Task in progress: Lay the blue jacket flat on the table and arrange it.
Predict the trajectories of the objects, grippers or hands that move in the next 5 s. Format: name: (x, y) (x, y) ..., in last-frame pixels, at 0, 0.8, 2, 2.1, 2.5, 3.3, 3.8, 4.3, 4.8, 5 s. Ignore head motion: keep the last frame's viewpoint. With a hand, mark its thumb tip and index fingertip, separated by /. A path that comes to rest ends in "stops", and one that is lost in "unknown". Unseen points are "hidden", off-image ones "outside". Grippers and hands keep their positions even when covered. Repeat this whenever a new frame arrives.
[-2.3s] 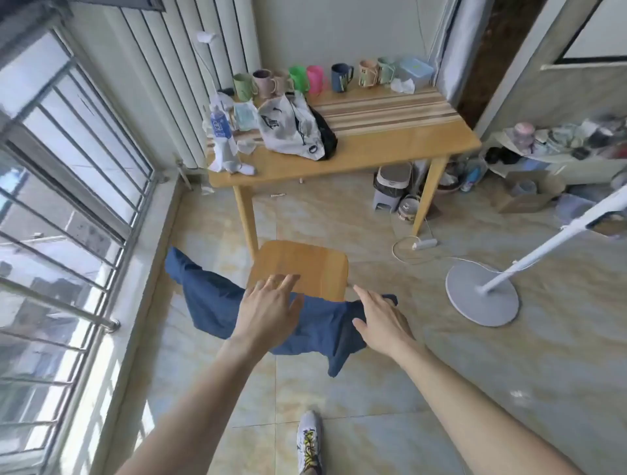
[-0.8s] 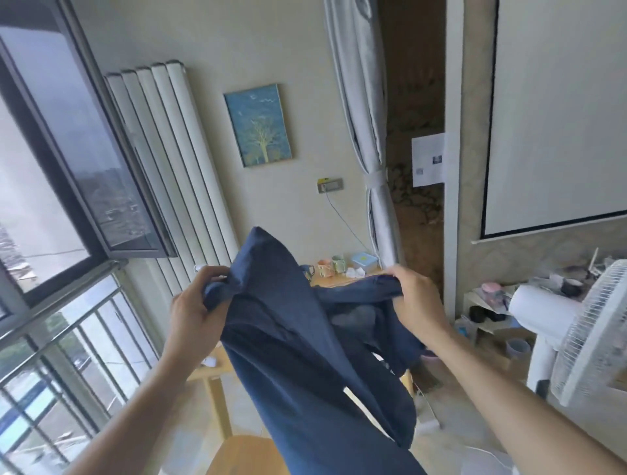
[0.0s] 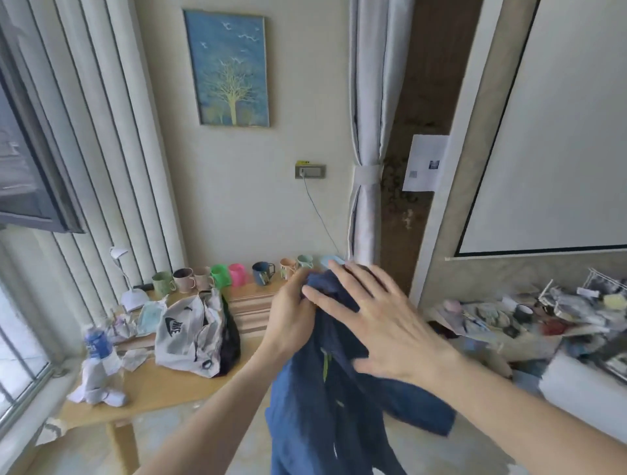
blue hooded jacket: (328, 392) (310, 248) (275, 320) (275, 321) (285, 305) (284, 307) (285, 316) (288, 323) (292, 314) (291, 313)
left hand: (306, 297)/(328, 279) (228, 261)/(222, 265) (252, 313)/(251, 307) (247, 317)/(247, 308) (244, 311)/(242, 303) (264, 289)/(259, 287) (266, 314)/(261, 307) (257, 358)/(243, 368) (250, 345)/(249, 356) (247, 338)/(248, 344)
right hand: (351, 361)/(315, 281) (334, 222)/(334, 222) (312, 308)/(321, 301) (318, 305)/(319, 304) (317, 276)/(327, 274) (283, 286)/(290, 288) (296, 305)/(300, 300) (327, 345)/(332, 336) (343, 343)/(346, 343) (353, 331)/(354, 324)

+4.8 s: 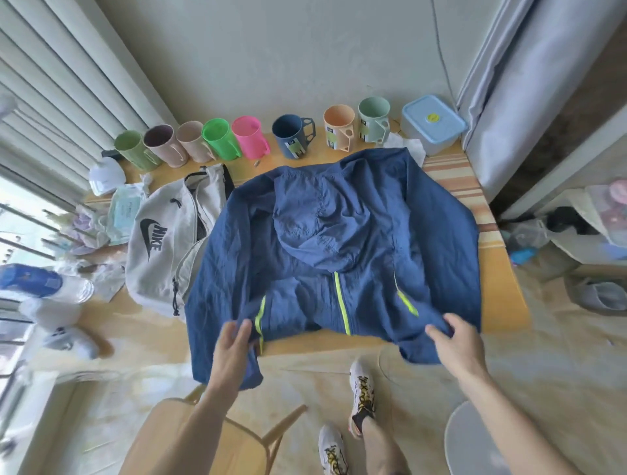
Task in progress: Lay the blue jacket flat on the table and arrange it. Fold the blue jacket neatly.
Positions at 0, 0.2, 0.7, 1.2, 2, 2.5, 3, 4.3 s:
blue hooded jacket: (333, 260) (328, 276) (329, 292) (341, 281) (368, 198) (341, 190) (319, 228) (298, 215)
left hand: (251, 321)/(250, 338) (241, 320)/(244, 328) (235, 379)/(227, 403) (361, 279)/(355, 258) (487, 144)/(479, 177) (286, 136)/(302, 117) (258, 192)/(247, 178) (192, 209)/(197, 214)
right hand: (429, 330)/(435, 331) (458, 323)/(464, 308) (440, 393)/(442, 380) (464, 306)/(492, 313) (470, 197)/(486, 184) (407, 206)/(415, 177) (353, 198)/(353, 182) (210, 193)/(223, 210)

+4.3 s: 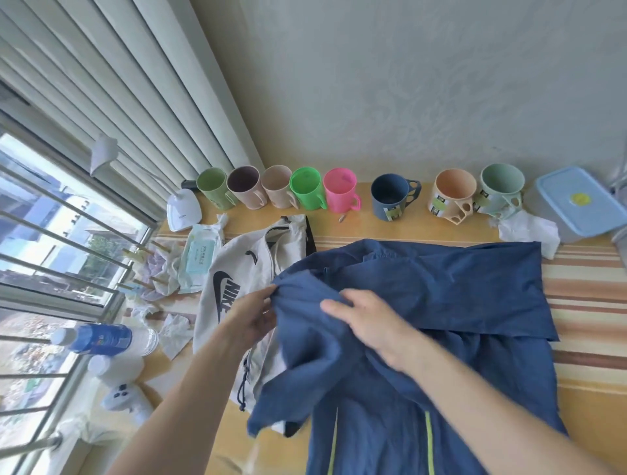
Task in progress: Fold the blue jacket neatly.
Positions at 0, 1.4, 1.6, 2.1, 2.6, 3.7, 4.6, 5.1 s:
blue hooded jacket: (416, 338) (431, 334) (425, 336) (426, 365) (427, 395) (469, 473) (423, 336) (422, 323)
left hand: (279, 291)/(284, 296) (383, 312)/(391, 283) (369, 305)/(377, 280) (403, 380)/(407, 347) outside/(335, 446) outside (320, 277)/(318, 278) (344, 324)/(316, 324)
right hand: (319, 306)/(325, 318) (484, 307)/(482, 282) (472, 311)/(475, 281) (441, 400)/(444, 360) outside outside (488, 283)/(486, 285) (414, 323)/(419, 293)

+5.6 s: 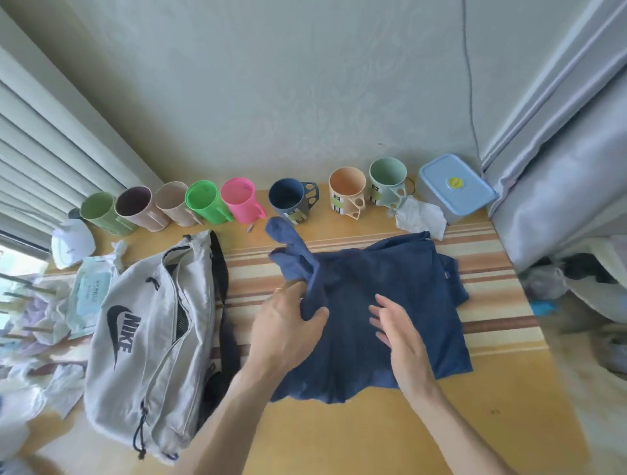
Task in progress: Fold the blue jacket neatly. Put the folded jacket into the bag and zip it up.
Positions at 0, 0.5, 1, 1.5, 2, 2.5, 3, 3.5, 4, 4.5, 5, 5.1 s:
blue hooded jacket: (367, 318) (416, 316) (405, 312) (404, 306) (391, 325) (412, 321) (460, 321) (467, 339) (344, 354) (197, 328) (171, 324) (152, 325)
white Nike bag: (155, 343) (155, 343) (155, 343) (155, 343) (155, 343) (155, 343) (155, 343) (155, 343) (155, 343) (177, 350) (178, 358) (167, 361)
left hand: (321, 307)/(312, 311) (394, 305)/(399, 280) (345, 335)/(376, 316) (363, 353)/(378, 337) (345, 304)/(336, 327) (369, 314)/(351, 308) (480, 367)/(484, 362) (467, 349)/(471, 313) (335, 378)/(323, 319) (141, 340)/(145, 331) (132, 333)/(136, 333) (108, 325)/(116, 319)
right hand: (382, 312)/(373, 296) (458, 318)/(456, 293) (459, 359)/(428, 323) (461, 393)/(424, 325) (434, 305)/(443, 298) (386, 326)/(380, 299) (481, 325)/(495, 315) (474, 347)/(468, 314) (356, 349)/(378, 294) (202, 315)/(216, 286) (178, 314)/(178, 287) (166, 314)/(163, 286)

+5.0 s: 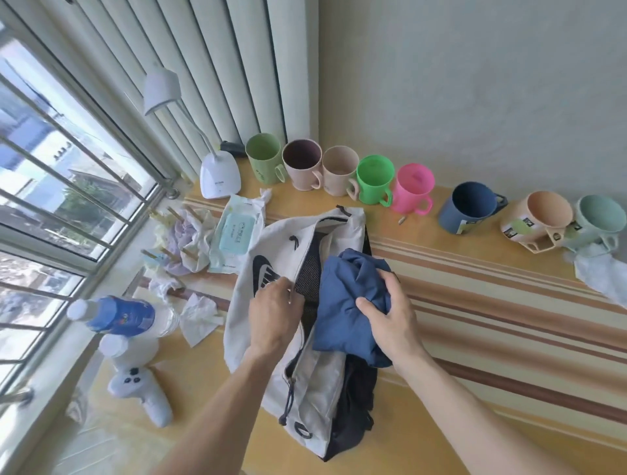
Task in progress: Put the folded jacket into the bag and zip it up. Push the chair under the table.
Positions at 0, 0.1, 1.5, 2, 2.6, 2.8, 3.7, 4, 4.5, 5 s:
blue hooded jacket: (351, 306) (330, 300) hidden hidden hidden hidden hidden hidden hidden hidden
white Nike bag: (299, 328) (299, 330) (297, 313) (300, 319) (304, 321) (307, 323) stops
left hand: (292, 296)/(292, 296) (287, 283)/(291, 278) (295, 406)/(287, 431) (297, 408)/(280, 428) (291, 406)/(277, 428) (290, 431)/(280, 447) outside outside outside outside
right hand: (359, 298)/(367, 270) (345, 293)/(354, 263) (302, 406)/(289, 389) (309, 325)/(309, 325) (321, 311)/(321, 294) (312, 424)/(311, 392) outside outside outside outside

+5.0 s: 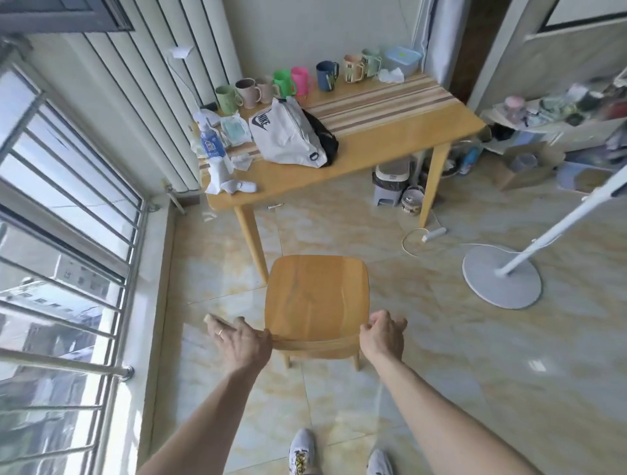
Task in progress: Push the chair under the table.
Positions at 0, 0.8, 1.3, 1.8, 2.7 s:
wooden chair: (313, 313) (305, 301) (330, 254) (347, 182) (368, 157)
left hand: (263, 331)/(242, 324) (255, 329)/(254, 328) (286, 250)/(282, 251) (313, 175)/(308, 179) (333, 156)/(319, 174)
right hand: (367, 323)/(373, 320) (360, 329)/(360, 325) (385, 245)/(386, 244) (397, 168)/(399, 169) (408, 140)/(413, 138)

